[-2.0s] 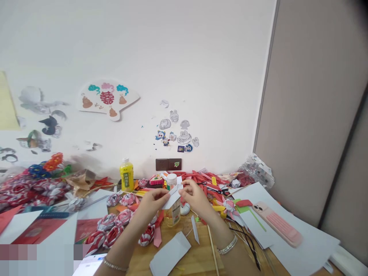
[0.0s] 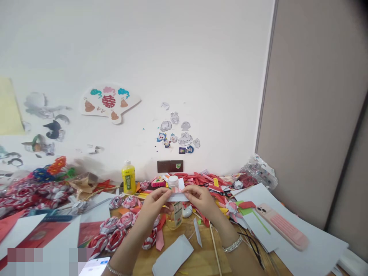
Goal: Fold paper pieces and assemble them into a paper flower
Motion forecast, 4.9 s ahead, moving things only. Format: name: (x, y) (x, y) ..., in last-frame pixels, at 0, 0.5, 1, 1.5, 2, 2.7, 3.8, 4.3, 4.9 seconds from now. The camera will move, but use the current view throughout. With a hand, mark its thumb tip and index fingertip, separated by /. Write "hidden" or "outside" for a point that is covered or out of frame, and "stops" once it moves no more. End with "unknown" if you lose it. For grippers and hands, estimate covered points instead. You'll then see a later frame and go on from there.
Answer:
left hand: (174, 190)/(174, 194) (173, 194)/(176, 192) (171, 196)/(174, 193) (173, 195)/(175, 189) (171, 194)/(174, 194) (179, 199)/(179, 200) (178, 198)/(179, 195) (177, 197)/(180, 193) (173, 196)/(173, 201)
right hand: (185, 194)/(180, 193) (185, 194)/(181, 190) (187, 193)/(182, 192) (187, 192)/(182, 188) (188, 193)/(183, 193) (182, 198)/(181, 203) (182, 198)/(181, 203) (186, 195)/(182, 193) (184, 194)/(181, 193)

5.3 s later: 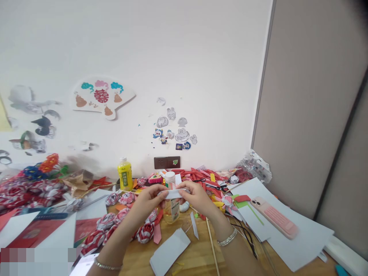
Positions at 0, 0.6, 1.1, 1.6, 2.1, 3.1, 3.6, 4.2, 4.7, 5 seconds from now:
white paper piece: (174, 194) (171, 195) (168, 195) (167, 192) (138, 171) (172, 191) (170, 195) (166, 187) (159, 192) (156, 196)
left hand: (171, 191)/(171, 194) (171, 194)/(170, 193) (171, 192)/(170, 194) (161, 187)/(157, 193) (142, 179)/(135, 177) (165, 191)/(167, 187) (164, 191)/(166, 189) (165, 184)/(163, 195) (156, 182)/(155, 190) (153, 181)/(153, 187)
right hand: (179, 192)/(176, 191) (175, 194)/(172, 193) (170, 195)/(170, 199) (177, 186)/(176, 192) (186, 180)/(183, 184) (180, 186)/(178, 182) (174, 195)/(168, 192) (171, 191)/(168, 199) (164, 197)/(171, 210) (158, 205)/(166, 215)

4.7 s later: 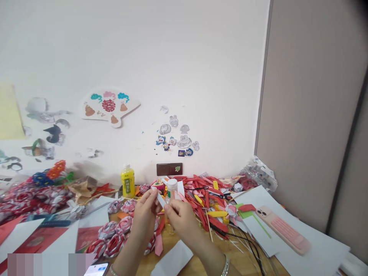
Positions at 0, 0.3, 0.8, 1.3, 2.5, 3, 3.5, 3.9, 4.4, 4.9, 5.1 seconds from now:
white paper piece: (161, 200) (158, 204) (153, 201) (162, 197) (158, 202) (156, 216) (155, 219) (165, 220) (163, 223) (171, 202) (164, 196)
left hand: (159, 190)/(157, 198) (156, 189)/(156, 194) (149, 185)/(149, 194) (161, 190)/(162, 192) (159, 189)/(160, 194) (156, 188)/(155, 196) (155, 190)/(149, 201) (161, 190)/(161, 199) (160, 191)/(157, 202) (177, 194)/(177, 197) (170, 192)/(167, 204)
right hand: (167, 206)/(173, 219) (160, 213)/(169, 225) (159, 214)/(165, 226) (168, 209)/(168, 219) (161, 215)/(166, 227) (157, 224)/(162, 235) (157, 226)/(162, 235) (165, 230)/(172, 239) (165, 233)/(173, 241) (172, 216)/(176, 228) (190, 201)/(191, 210)

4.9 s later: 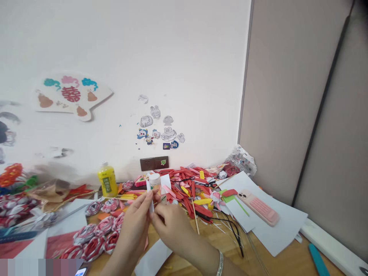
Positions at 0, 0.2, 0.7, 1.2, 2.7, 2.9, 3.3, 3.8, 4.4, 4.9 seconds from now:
white paper piece: (151, 199) (142, 195) (142, 196) (152, 196) (154, 202) (155, 203) (152, 198) (143, 202) (147, 206) (150, 204)
folded red paper strip: hidden hidden hidden (164, 197) (155, 195) (157, 195) (154, 196) (149, 208) (149, 207) (153, 207)
left hand: (156, 191)/(157, 194) (148, 190)/(146, 203) (149, 188)/(153, 193) (161, 193)/(161, 200) (152, 195)/(160, 188) (153, 195)/(161, 189) (155, 198)/(163, 191) (146, 191)/(149, 198) (147, 189)/(152, 200) (151, 190)/(155, 201)
right hand: (152, 214)/(157, 225) (173, 195)/(175, 203) (191, 204)/(188, 204) (167, 197)/(167, 201) (163, 203)/(161, 207) (164, 202)/(161, 207) (165, 204)/(157, 209) (187, 191)/(185, 191) (198, 199)/(199, 199) (195, 192)/(198, 193)

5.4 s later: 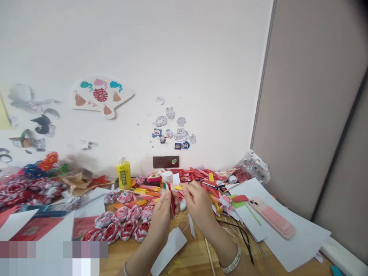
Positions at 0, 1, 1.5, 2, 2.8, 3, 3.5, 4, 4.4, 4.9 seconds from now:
white paper piece: (168, 196) (175, 192) (157, 185) (140, 183) (160, 180) (163, 180) (167, 183) (170, 184) (171, 183) (172, 187)
folded red paper strip: (170, 199) (177, 197) (159, 187) (141, 186) (161, 182) (165, 184) (169, 187) (172, 185) hidden hidden
folded yellow paper strip: (179, 188) (179, 194) (160, 184) (143, 182) (164, 184) (167, 181) (170, 187) (173, 184) hidden hidden
folded red paper strip: hidden hidden hidden hidden (168, 184) (169, 186) (172, 189) (175, 185) (173, 184) (174, 189)
right hand: (186, 188)/(179, 186) (181, 194)/(179, 202) (203, 189)/(202, 193) (202, 204)/(204, 207) (168, 190)/(167, 191) (170, 190)/(171, 196) (172, 190)/(173, 196) (175, 190)/(175, 193) (175, 185)/(177, 195) (177, 177)/(182, 189)

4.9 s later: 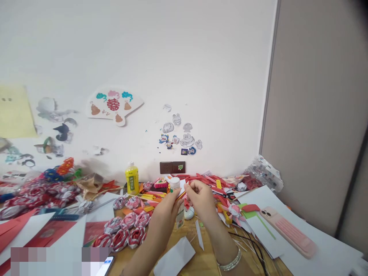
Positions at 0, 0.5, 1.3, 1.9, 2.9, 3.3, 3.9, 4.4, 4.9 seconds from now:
white paper piece: (180, 194) (179, 191) (175, 184) (179, 193) (165, 192) (167, 193) (181, 196) (193, 211) (198, 210)
left hand: (183, 200)/(185, 191) (177, 200)/(183, 197) (171, 191)/(173, 198) (178, 198)/(178, 204) (167, 191)/(165, 195) (169, 192)/(167, 197) (181, 200)/(178, 206) (195, 215)/(193, 222) (195, 213)/(194, 221)
right hand: (185, 184)/(190, 196) (184, 183)/(187, 194) (189, 185)/(187, 184) (182, 195)/(184, 201) (204, 222)/(204, 225) (199, 229)/(203, 223) unknown

